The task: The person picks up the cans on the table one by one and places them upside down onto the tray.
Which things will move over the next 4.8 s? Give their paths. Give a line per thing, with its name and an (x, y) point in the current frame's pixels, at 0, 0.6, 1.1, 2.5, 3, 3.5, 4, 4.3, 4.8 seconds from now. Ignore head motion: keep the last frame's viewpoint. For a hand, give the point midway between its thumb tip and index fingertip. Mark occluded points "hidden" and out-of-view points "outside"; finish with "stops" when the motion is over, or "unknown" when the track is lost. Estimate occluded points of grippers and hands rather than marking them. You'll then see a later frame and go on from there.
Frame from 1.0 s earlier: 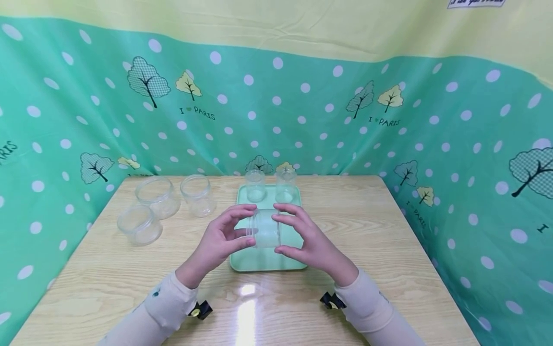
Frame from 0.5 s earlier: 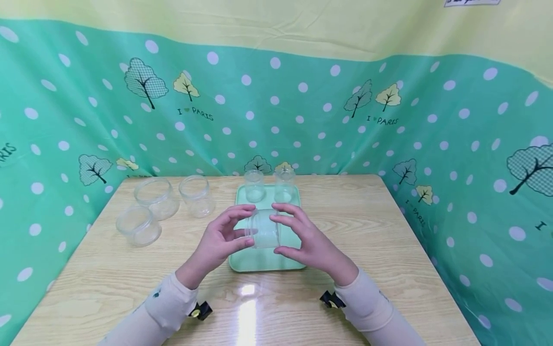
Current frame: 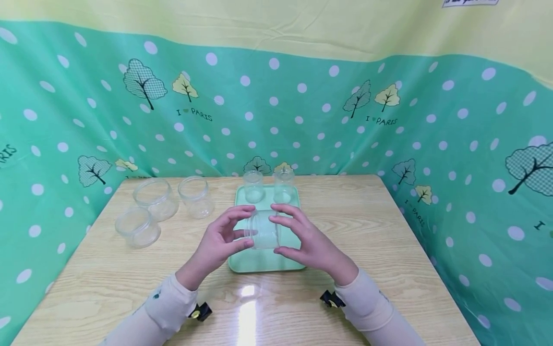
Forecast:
clear plastic jar: (263, 229) (262, 228) (265, 226) (278, 212) (281, 207) (282, 208) (285, 206) stops
left hand: (248, 231) (248, 229) (246, 226) (251, 235) (258, 246) (261, 254) stops
right hand: (269, 237) (269, 236) (271, 234) (286, 220) (290, 215) (288, 214) (290, 211) (289, 212) (284, 208)

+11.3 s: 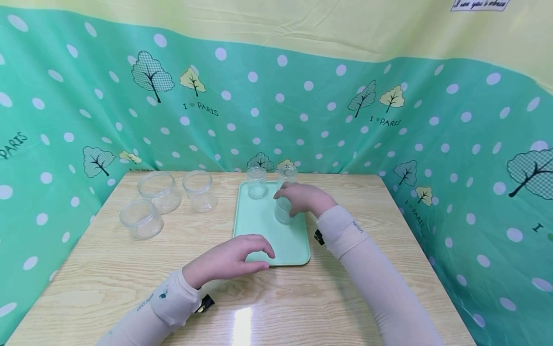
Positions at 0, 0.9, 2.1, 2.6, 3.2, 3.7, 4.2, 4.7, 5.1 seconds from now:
right hand: (280, 208) (280, 204) (279, 216) (280, 224) (285, 231) stops

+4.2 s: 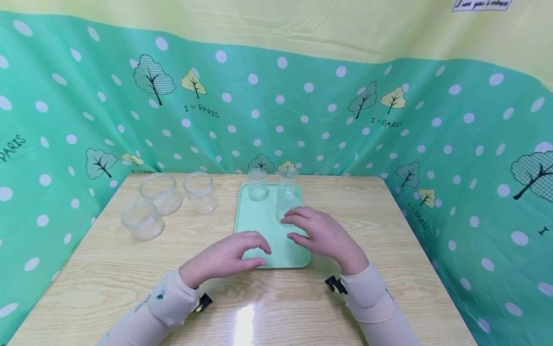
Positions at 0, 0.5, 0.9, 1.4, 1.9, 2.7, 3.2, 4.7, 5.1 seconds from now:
left hand: (264, 261) (263, 261) (260, 261) (247, 260) (222, 247) (185, 229) (154, 215) (140, 208) (142, 208)
right hand: (282, 232) (281, 233) (281, 233) (280, 235) (272, 241) unknown

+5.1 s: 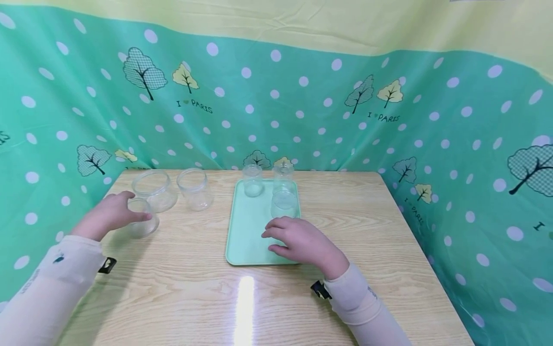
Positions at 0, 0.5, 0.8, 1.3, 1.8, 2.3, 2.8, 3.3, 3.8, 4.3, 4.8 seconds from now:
clear plastic jar: (137, 219) (137, 219) (137, 220) (135, 219) (127, 213) (131, 210) (139, 206) (155, 205) (171, 204) (182, 203) (190, 204)
left hand: (135, 206) (135, 207) (134, 208) (128, 207) (117, 201) (121, 198) (132, 198) (148, 197) (164, 197) (172, 197) (179, 198)

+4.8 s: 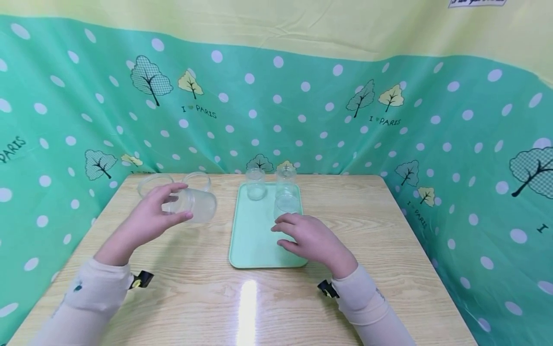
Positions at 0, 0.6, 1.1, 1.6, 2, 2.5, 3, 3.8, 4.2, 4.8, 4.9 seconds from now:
clear plastic jar: (195, 206) (205, 207) (213, 210) (223, 214) (228, 217) (232, 218) (236, 218) (237, 217) (241, 218) (246, 221) (247, 222)
left hand: (184, 201) (193, 203) (200, 206) (210, 210) (215, 214) (217, 215) (220, 217) (220, 216) (223, 218) (227, 221) (228, 222)
right hand: (272, 239) (274, 230) (274, 229) (274, 229) (273, 228) (273, 227) (272, 227) (271, 220) (268, 222) stops

